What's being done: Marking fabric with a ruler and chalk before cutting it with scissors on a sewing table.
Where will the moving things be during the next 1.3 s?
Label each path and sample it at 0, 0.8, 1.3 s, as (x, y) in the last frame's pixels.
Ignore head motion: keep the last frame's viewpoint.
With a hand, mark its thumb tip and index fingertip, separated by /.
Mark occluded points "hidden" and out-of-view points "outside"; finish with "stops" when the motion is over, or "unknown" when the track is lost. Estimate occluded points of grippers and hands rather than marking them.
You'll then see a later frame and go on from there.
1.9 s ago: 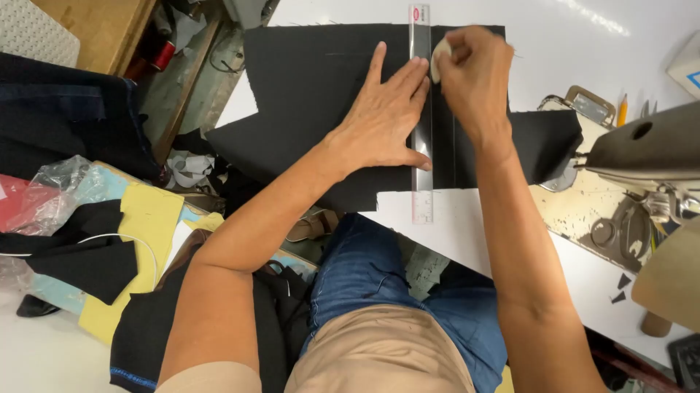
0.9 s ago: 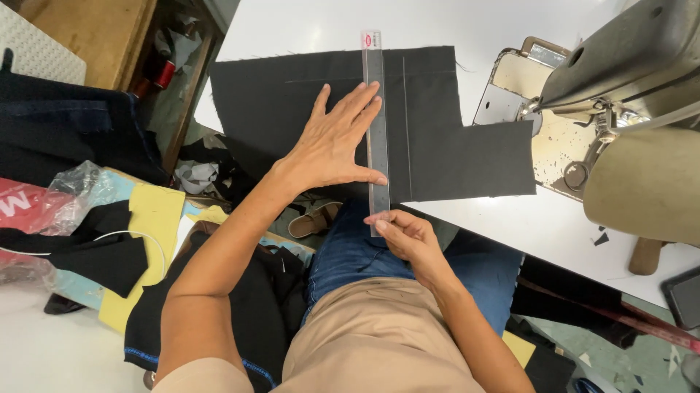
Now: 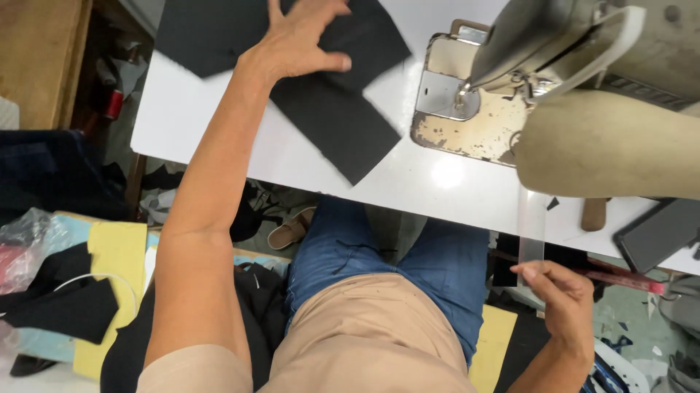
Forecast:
black fabric panel with chalk lines: (290, 49) (314, 75) (321, 66)
clear plastic ruler: (532, 216) (592, 194) hidden
left hand: (347, 65)/(347, 17) (366, 138)/(353, 75) (372, 148)/(363, 100)
right hand: (526, 271)/(519, 269) (592, 204)/(602, 205) (561, 156)/(584, 148)

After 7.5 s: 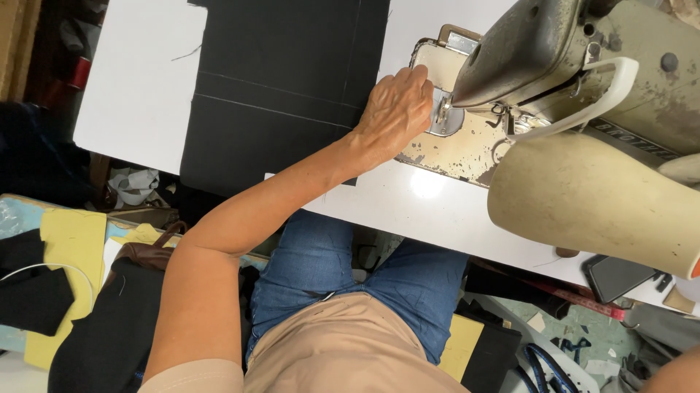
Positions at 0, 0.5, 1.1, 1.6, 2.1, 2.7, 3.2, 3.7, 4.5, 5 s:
black fabric panel with chalk lines: (287, 60) (287, 60) (287, 60) (287, 61) (284, 62) (281, 80) (284, 77) (289, 71) (232, 146) (304, 158)
left hand: (404, 93)/(413, 109) (417, 64)/(406, 74) (193, 91)/(193, 75) (207, 91)/(209, 77) (210, 90)/(208, 78) (210, 101)/(194, 102) (209, 109)/(200, 96) (211, 102)/(206, 100) (308, 29)/(304, 38) (408, 136)/(414, 108)

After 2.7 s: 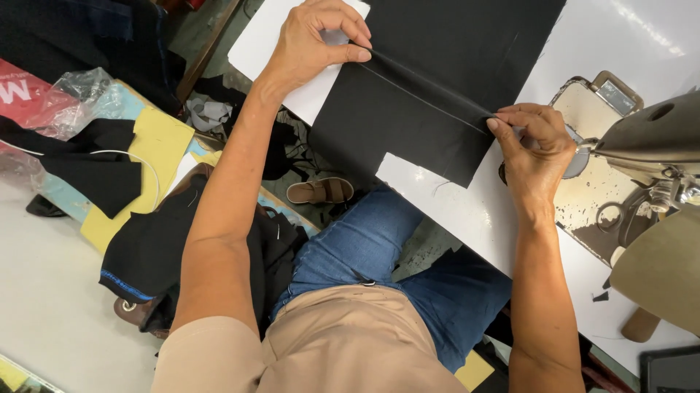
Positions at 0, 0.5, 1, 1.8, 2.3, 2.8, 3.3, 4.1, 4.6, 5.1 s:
black fabric panel with chalk lines: (437, 60) (442, 58) (450, 54) (384, 104) (418, 141) (420, 136) (434, 146) (448, 153) (439, 151) (438, 151)
left hand: (376, 55)/(364, 51) (372, 62)/(372, 47) (376, 57)/(373, 53) (513, 19)/(505, 26) (527, 157)/(559, 132) (523, 157)/(496, 150) (519, 205)/(529, 188) (555, 127)/(560, 119) (519, 178)/(521, 167) (525, 177)/(525, 169)
right hand: (490, 118)/(497, 123) (487, 126)/(492, 126) (491, 124)/(495, 122) (444, 203)/(445, 200) (441, 261)/(443, 258) (440, 260)/(442, 256) (506, 267)/(520, 254) (514, 211)/(537, 194) stops

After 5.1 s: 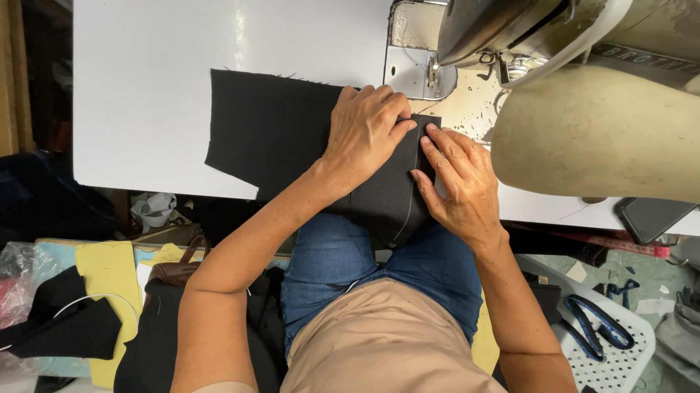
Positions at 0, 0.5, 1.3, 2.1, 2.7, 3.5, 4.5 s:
black fabric panel with chalk lines: (323, 147) (322, 147) (322, 146) (324, 146) (332, 129) (334, 114) (331, 111)
left hand: (409, 125)/(401, 120) (403, 121)/(397, 122) (404, 120)/(401, 118) (419, 116)/(413, 119) (408, 110)/(426, 90) (417, 98)/(432, 77) (418, 102)/(435, 80)
right hand: (412, 167)/(421, 139) (412, 168)/(417, 140) (412, 166)/(424, 134) (411, 165)/(426, 131) (429, 132)/(440, 96) (431, 119)/(441, 84) (430, 117)/(439, 84)

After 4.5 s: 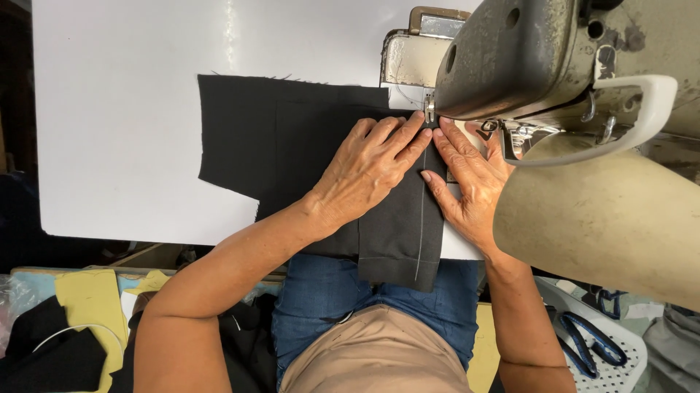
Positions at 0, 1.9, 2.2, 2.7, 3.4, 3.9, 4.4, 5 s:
black fabric panel with chalk lines: (317, 162) (321, 167) (326, 163) (326, 184) (329, 195) (335, 200) (334, 183) (333, 182)
left hand: (411, 153)/(429, 132) (403, 148)/(425, 138) (398, 151)/(423, 145) (394, 240)/(396, 210) (405, 270)/(420, 267) (443, 244)/(456, 227) (422, 172)/(454, 162) (418, 216)/(453, 211)

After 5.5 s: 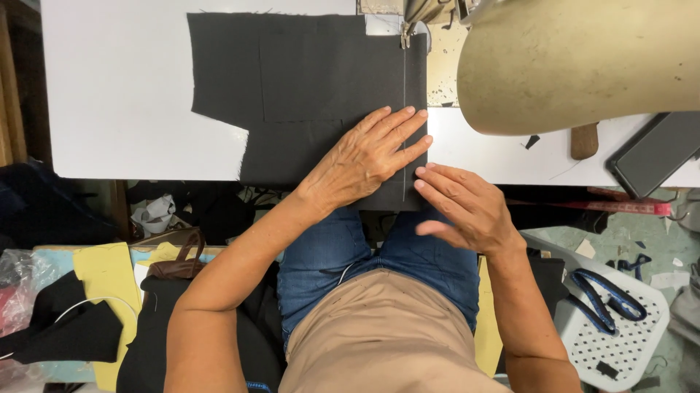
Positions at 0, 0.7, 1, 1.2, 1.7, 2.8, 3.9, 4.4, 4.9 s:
black fabric panel with chalk lines: (312, 100) (310, 102) (310, 100) (308, 103) (309, 102) (309, 96) (310, 66) (306, 41) (309, 30)
left hand: (401, 147)/(432, 135) (397, 138)/(428, 136) (392, 142)/(411, 135) (388, 145)/(403, 141) (386, 138)/(400, 122) (390, 155)/(405, 135) (390, 118)/(405, 93) (390, 92)/(405, 69) (388, 79)/(402, 55)
right hand: (413, 216)/(416, 180) (437, 110)/(417, 106) (440, 133)/(416, 139) (437, 136)/(417, 143) (433, 143)/(417, 149) (422, 129)/(408, 136) (421, 101)/(407, 94) (419, 73)/(403, 67) (427, 67)/(410, 55)

